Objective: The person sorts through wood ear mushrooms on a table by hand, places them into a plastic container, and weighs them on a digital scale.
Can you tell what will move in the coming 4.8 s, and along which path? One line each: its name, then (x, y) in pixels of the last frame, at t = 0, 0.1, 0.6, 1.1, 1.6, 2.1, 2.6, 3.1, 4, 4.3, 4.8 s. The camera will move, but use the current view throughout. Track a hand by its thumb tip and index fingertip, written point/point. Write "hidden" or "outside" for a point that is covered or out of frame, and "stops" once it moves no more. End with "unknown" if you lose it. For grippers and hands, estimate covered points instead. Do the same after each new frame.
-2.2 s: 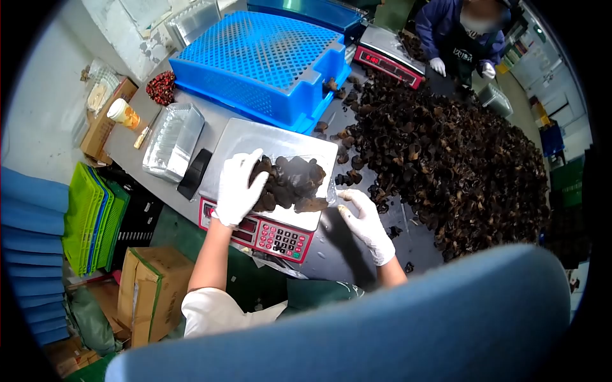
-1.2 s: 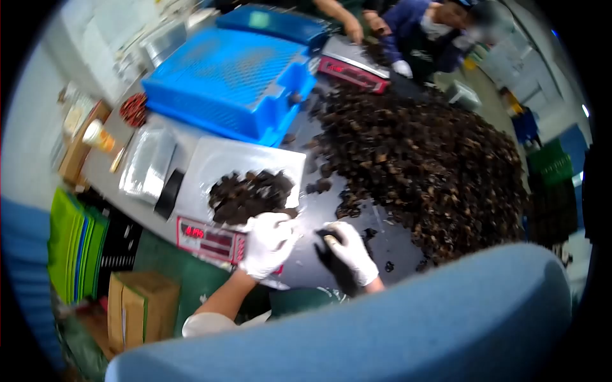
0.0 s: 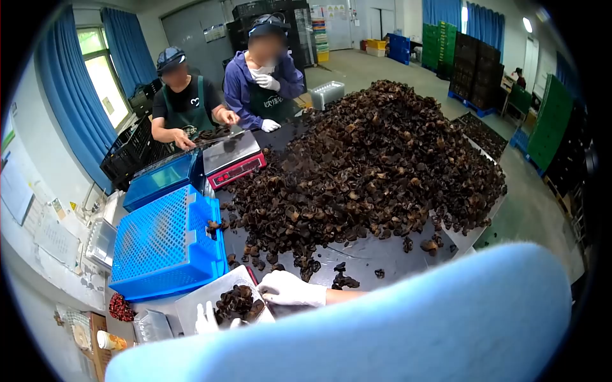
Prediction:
clear plastic tray: (237, 306) (232, 309) (227, 312) (181, 270) (154, 244) (144, 234) stops
clear plastic tray: hidden hidden hidden hidden hidden hidden hidden (155, 310) (220, 319) stops
small handful of wood ear mushrooms: (343, 280) (343, 280) (343, 280) (343, 280) (343, 280) (343, 280) (343, 280) (343, 280) (313, 263) (317, 274) (320, 285)
left hand: (237, 318)/(221, 306) (234, 320)/(220, 308) (208, 340)/(205, 333) (166, 298)/(162, 294) (151, 276)/(145, 272) (161, 316)/(151, 311) (209, 303)/(203, 292) (207, 332)/(203, 323) (319, 268)/(309, 254) (312, 266)/(313, 264) (318, 284)/(325, 276)
right hand: (265, 297)/(260, 287) (266, 295)/(260, 281) (261, 294)/(256, 293) (200, 248)/(198, 241) (235, 269)/(232, 269) (335, 306)/(330, 303) (336, 319)/(332, 316) (336, 319)/(332, 317) (340, 293)/(340, 289) (345, 273)/(344, 275) (331, 283)/(328, 272)

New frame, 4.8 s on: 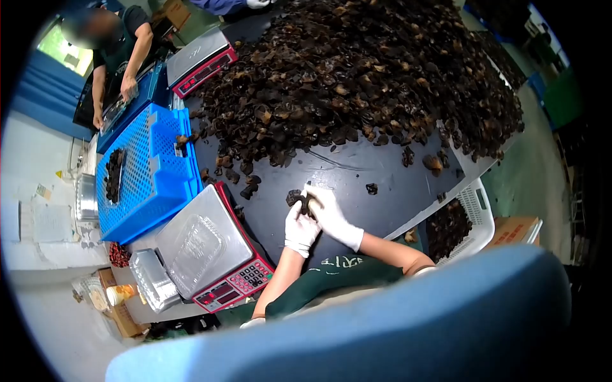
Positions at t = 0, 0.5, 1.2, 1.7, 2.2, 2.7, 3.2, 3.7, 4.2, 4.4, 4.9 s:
clear plastic tray: (195, 248) (195, 248) (201, 257) (207, 252) (207, 256) (204, 248) (215, 235) stops
small handful of wood ear mushrooms: (299, 202) (288, 245) (209, 242) stops
wood ear mushroom piece: hidden (290, 199) (242, 194) (206, 224) (203, 236) hidden hidden hidden hidden hidden hidden
left hand: (297, 202)/(305, 191) (275, 236)/(278, 227) (215, 249)/(200, 236) (215, 266)/(183, 254) (221, 264)/(185, 252) (210, 258)/(180, 250) (311, 221)/(302, 201) (380, 208)/(384, 190) (350, 164)/(341, 148) (379, 195)/(381, 180) (402, 226)/(410, 216)
right hand: (312, 201)/(308, 188) (302, 211)/(296, 196) (244, 197)/(237, 177) (212, 226)/(203, 218) (205, 232)/(203, 229) (285, 200)/(293, 196) (413, 207)/(412, 201) (441, 223)/(451, 210) (437, 227)/(440, 218) (438, 224)/(441, 215) (443, 221)/(445, 213)

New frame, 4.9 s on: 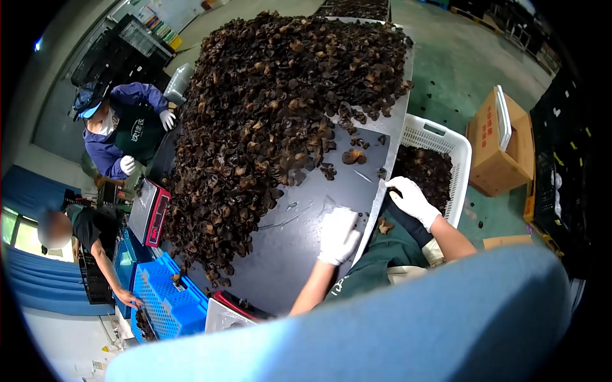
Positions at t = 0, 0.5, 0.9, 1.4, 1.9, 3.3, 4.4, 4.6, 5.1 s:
large handful of wood ear mushrooms: hidden hidden hidden hidden hidden hidden (243, 221) (248, 232) (266, 248)
left hand: (355, 230)/(354, 218) (357, 238)/(353, 217) (377, 251)/(383, 237) (319, 266)/(309, 254) (333, 268)/(318, 252) unknown
right hand: (393, 193)/(389, 185) (391, 193)/(386, 185) (352, 214)/(345, 206) (370, 210)/(376, 185) (357, 191)/(361, 170) (372, 161)/(370, 151) (259, 196)/(258, 173) (264, 231)/(257, 213) (254, 239)/(247, 222)

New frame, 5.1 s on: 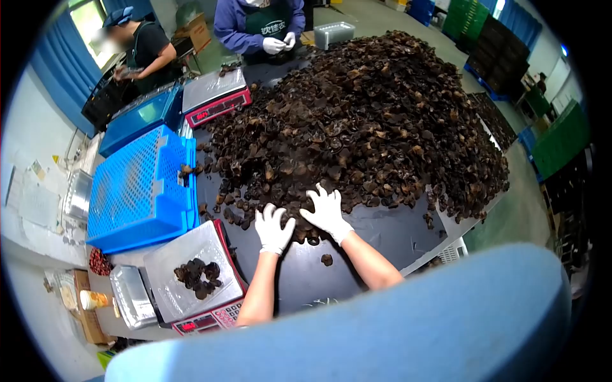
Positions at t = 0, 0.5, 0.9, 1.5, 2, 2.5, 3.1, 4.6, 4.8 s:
brown wood ear mushroom piece: hidden (276, 276) (267, 286) (277, 293) (290, 281) hidden hidden hidden hidden
wood ear mushroom scrap: hidden hidden hidden hidden hidden hidden hidden (299, 281) (362, 267)
large handful of wood ear mushrooms: (302, 227) (301, 256) (298, 261) (294, 257) (290, 260) (298, 268) (292, 272) (293, 269) (299, 272)
left hand: (292, 222)/(282, 210) (283, 282)/(274, 269) (276, 282)/(259, 274) (292, 295)/(286, 286) (294, 290)/(284, 270) (299, 296)/(290, 277) (289, 298)/(276, 283) (282, 294)/(276, 281) (280, 292)/(273, 278)
right hand: (302, 212)/(308, 194) (325, 249)/(328, 228) (328, 279)/(328, 271) (295, 286)/(290, 280) (311, 251)/(309, 233) (335, 270)/(331, 262) (317, 275)/(316, 271) (300, 283)/(307, 278) (362, 268)/(366, 265)

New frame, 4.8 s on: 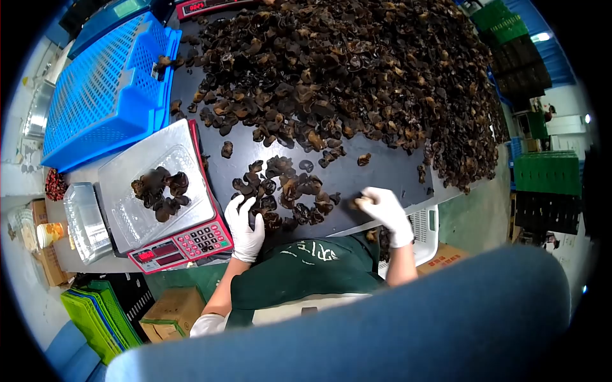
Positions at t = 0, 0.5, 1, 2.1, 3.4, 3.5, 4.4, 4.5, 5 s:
clear plastic tray: (156, 195) (156, 195) (156, 195) (156, 195) (156, 195) (156, 195) (159, 194) (161, 192) (171, 184)
large handful of wood ear mushrooms: (284, 195) (285, 192) (285, 188) (287, 189) (280, 177) (259, 177) (174, 181) (177, 179) (177, 174)
left hand: (257, 217)/(252, 199) (295, 219)/(297, 194) (273, 200)/(270, 184) (270, 195)/(267, 177) (287, 192)/(264, 173) (259, 193)/(227, 172) (151, 226)/(113, 205) (132, 229)/(107, 213) (164, 215)/(130, 180)
right hand: (358, 204)/(361, 201) (313, 217)/(314, 192) (303, 192)/(303, 168) (326, 194)/(326, 173) (274, 200)/(277, 176) (250, 201)/(243, 177) (163, 217)/(137, 186) (164, 210)/(142, 176) (167, 210)/(147, 200)

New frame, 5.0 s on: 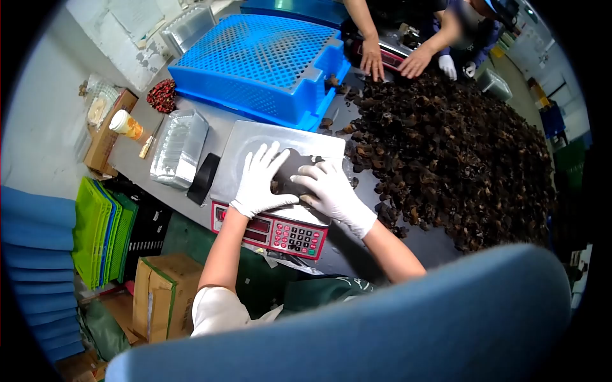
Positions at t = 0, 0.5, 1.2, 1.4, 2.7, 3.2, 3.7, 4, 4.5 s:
clear plastic tray: (292, 179) (302, 182) (262, 39) stops
clear plastic tray: hidden hidden hidden hidden (174, 145) (182, 142) (172, 131) (275, 171) (279, 174)
large handful of wood ear mushrooms: (293, 174) (312, 179) (261, 38) stops
left hand: (294, 198)/(286, 152) (295, 203)/(291, 163) (198, 187)/(196, 175) (233, 191)/(224, 178) (189, 131)/(183, 126) (179, 154)/(178, 159) (158, 146)/(156, 147) (245, 193)/(245, 189) (383, 222)/(390, 205)
right hand: (304, 197)/(296, 178) (398, 184)/(407, 170) (373, 203)/(376, 185) (363, 201)/(364, 185) (386, 186)/(383, 176) (412, 245)/(410, 237) (408, 253)/(407, 245) (366, 240)/(372, 226) (414, 221)/(421, 210)

